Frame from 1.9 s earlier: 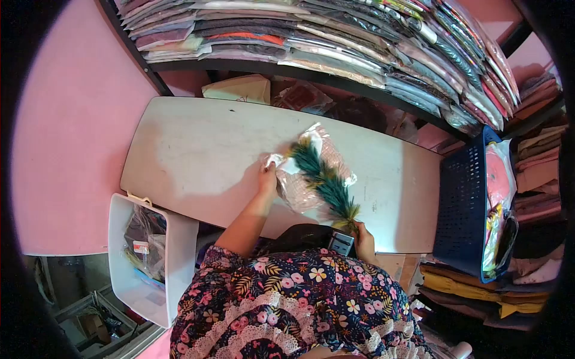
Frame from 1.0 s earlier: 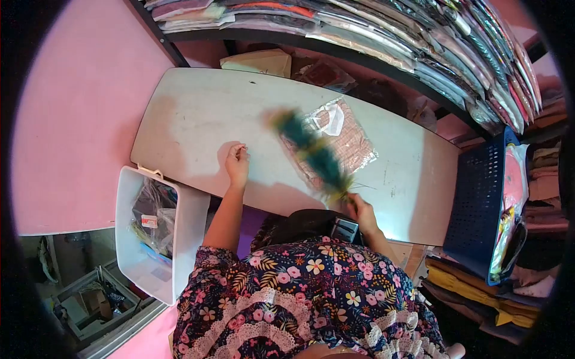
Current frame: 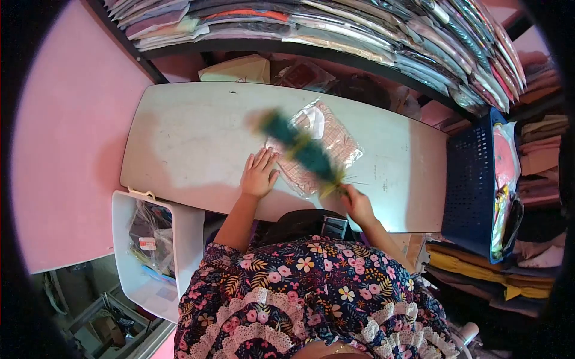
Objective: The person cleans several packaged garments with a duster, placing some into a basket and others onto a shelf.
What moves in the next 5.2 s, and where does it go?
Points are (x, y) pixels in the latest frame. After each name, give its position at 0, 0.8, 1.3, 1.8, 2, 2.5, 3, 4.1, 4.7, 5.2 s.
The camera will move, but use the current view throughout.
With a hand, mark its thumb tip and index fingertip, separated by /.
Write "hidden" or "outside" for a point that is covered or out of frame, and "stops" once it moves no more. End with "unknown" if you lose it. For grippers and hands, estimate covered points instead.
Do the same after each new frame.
green and yellow feather duster: (305, 153) (304, 180) (350, 139) (390, 143) (391, 144) (378, 132) (321, 144) (315, 172) (382, 152) (362, 148)
packaged pink checked blouse with white collar: (319, 145) (319, 145) (307, 149) (306, 146) (347, 109) (359, 157) stops
left hand: (276, 172)/(276, 154) (270, 172)/(262, 151) (280, 186)/(282, 173) (283, 129)/(279, 127) (316, 119)/(321, 115) (277, 183)/(283, 166) (281, 181)/(285, 166) (308, 146)/(315, 136) (297, 177)/(299, 158) (283, 183)/(292, 175)
right hand: (345, 196)/(343, 186) (346, 213)/(343, 204) (367, 187)/(369, 177) (388, 187)/(392, 181) (389, 187)/(394, 181) (378, 183)/(381, 176) (345, 189)/(346, 178) (349, 211)/(349, 202) (382, 200)/(386, 192) (373, 197)/(377, 186)

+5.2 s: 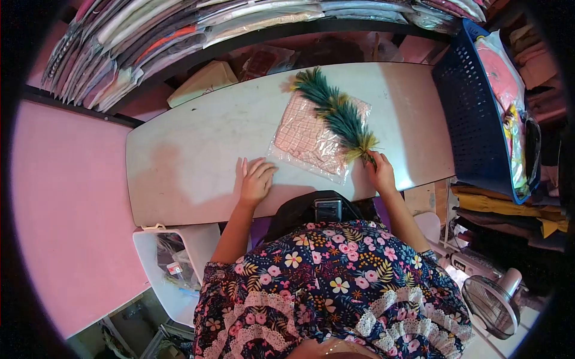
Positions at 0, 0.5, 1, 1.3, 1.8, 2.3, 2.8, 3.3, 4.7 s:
green and yellow feather duster: (340, 117) (305, 173) (329, 133) (344, 115) (309, 132) (354, 120) (319, 167) (370, 125) (307, 139)
left hand: (272, 180)/(277, 169) (260, 161)/(259, 148) (293, 168)/(293, 146) (293, 169)/(294, 147) (294, 169)/(294, 147) (293, 169)/(294, 148) (285, 171)/(280, 148) (291, 169)/(292, 149) (290, 168)/(292, 149)
right hand: (369, 163)/(370, 151) (357, 196)/(351, 186) (366, 181)/(365, 169) (375, 172)/(374, 158) (357, 165)/(352, 155) (381, 171)/(381, 160) (365, 205)/(360, 194) (384, 178)/(385, 168) (352, 180)/(347, 168)

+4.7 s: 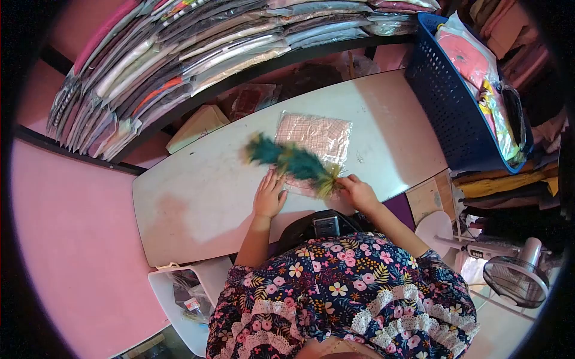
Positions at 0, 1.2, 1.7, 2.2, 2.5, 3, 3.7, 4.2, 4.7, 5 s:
green and yellow feather duster: (295, 162) (375, 126) (373, 125) (344, 130) (313, 150) (321, 131) (372, 116) stops
packaged pink checked blouse with white collar: (312, 148) (314, 156) (277, 181) (286, 167) (279, 176) (285, 166) (302, 155) (301, 168) (242, 71) outside
left hand: (285, 192)/(284, 175) (281, 169)/(276, 167) (240, 131)/(256, 135) (269, 187)/(259, 169) (269, 196)/(254, 179) (258, 187)/(254, 180) (275, 173)/(273, 163) (280, 191)/(267, 183) (215, 143)/(178, 111) unknown
right hand: (343, 192)/(336, 182) (390, 170)/(393, 161) (388, 169)/(391, 160) (369, 177)/(371, 168) (352, 187)/(350, 178) (356, 169)/(354, 158) (353, 170)/(353, 166) (339, 175)/(345, 169) (324, 53)/(322, 38) unknown

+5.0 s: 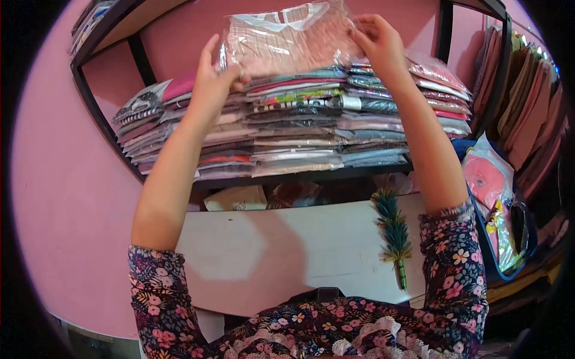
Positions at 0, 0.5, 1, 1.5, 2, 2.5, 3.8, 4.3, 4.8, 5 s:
packaged pink checked blouse with white collar: (289, 40) (284, 51) (276, 51) stops
bundle of black, green and pink-yellow packaged garments: (508, 233) (508, 233) (508, 233) (508, 233) (506, 238) (500, 239) (475, 179) (489, 183) stops
packaged black garment with blue trim: hidden hidden hidden hidden hidden (505, 212) (500, 237) (499, 239) (513, 242) (520, 236)
left hand: (238, 66)/(220, 40) (244, 69)/(241, 61) (261, 132)/(258, 98) (415, 226)/(428, 206) (484, 233)/(480, 221) (494, 223)/(486, 226) (457, 163)/(452, 145) (467, 226)/(487, 211) (485, 194)/(485, 194) (478, 219)/(484, 205)
right hand: (347, 32)/(354, 22) (320, 52)/(324, 55) (426, 112)/(424, 101) (512, 233)/(518, 209) (501, 246)/(511, 220) (511, 231)/(514, 230) (516, 241)/(522, 232) (508, 235)/(511, 228) (511, 225)/(511, 219) (491, 231)/(488, 222)

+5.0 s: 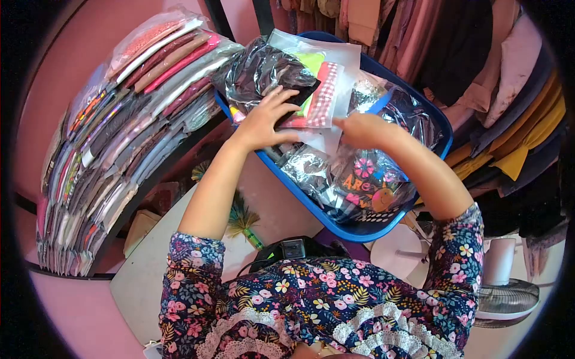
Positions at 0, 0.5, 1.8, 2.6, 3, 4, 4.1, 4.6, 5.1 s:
green and yellow feather duster: (239, 215) (239, 215) (239, 215) (239, 215) (222, 237) (194, 273) (200, 238) (196, 236) (188, 253)
pale pink garment in shiny printed bag: (367, 90) (367, 90) (329, 108) (354, 56) (184, 214) (215, 221) (214, 222) (231, 212) (231, 212)
bundle of black, green and pink-yellow packaged garments: (265, 78) (232, 70) (215, 61) (104, 197) stops
coral and gingham garment in frosted bag: (323, 94) (305, 79) (277, 68) (185, 334) stops
left hand: (296, 138)/(298, 110) (275, 93)/(275, 86) (267, 86)/(262, 83) (239, 132)/(253, 121) (135, 269)/(129, 240) (193, 277)/(183, 269) (195, 280)/(185, 273) (187, 288)/(182, 284) (191, 287)/(178, 283)
right hand: (346, 137)/(335, 124) (327, 132)/(326, 132) (328, 90)/(328, 88) outside (128, 176)/(77, 178) (255, 274)/(247, 263) (261, 257)/(256, 245) (253, 250)/(249, 240) (248, 265)/(242, 255)

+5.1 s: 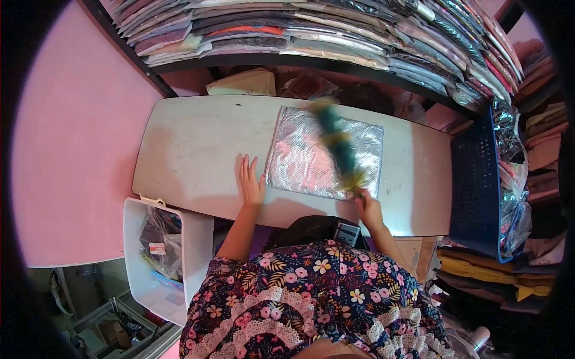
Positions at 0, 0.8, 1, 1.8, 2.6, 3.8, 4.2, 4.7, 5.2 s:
green and yellow feather duster: (340, 148) (323, 146) (310, 150) (350, 194) (357, 161) (430, 170) (459, 187) (446, 164) (378, 163)
pale pink garment in shiny printed bag: (323, 153) (323, 153) (323, 153) (323, 153) (323, 153) (337, 165) (393, 109) (353, 159) (352, 162)
left hand: (263, 174)/(255, 158) (278, 183)/(275, 167) (281, 182)/(280, 170) (301, 187)/(301, 174) (290, 181)/(284, 167) (315, 151)/(306, 150) (414, 103)/(413, 96) (303, 169)/(303, 154) (300, 171)/(299, 171)
right hand: (357, 200)/(359, 189) (352, 191)/(353, 178) (352, 190)/(350, 178) (392, 232)/(391, 221) (388, 210)/(389, 198) (432, 216)/(434, 210) (450, 229)/(452, 224) (441, 216)/(442, 211) (412, 205)/(413, 194)

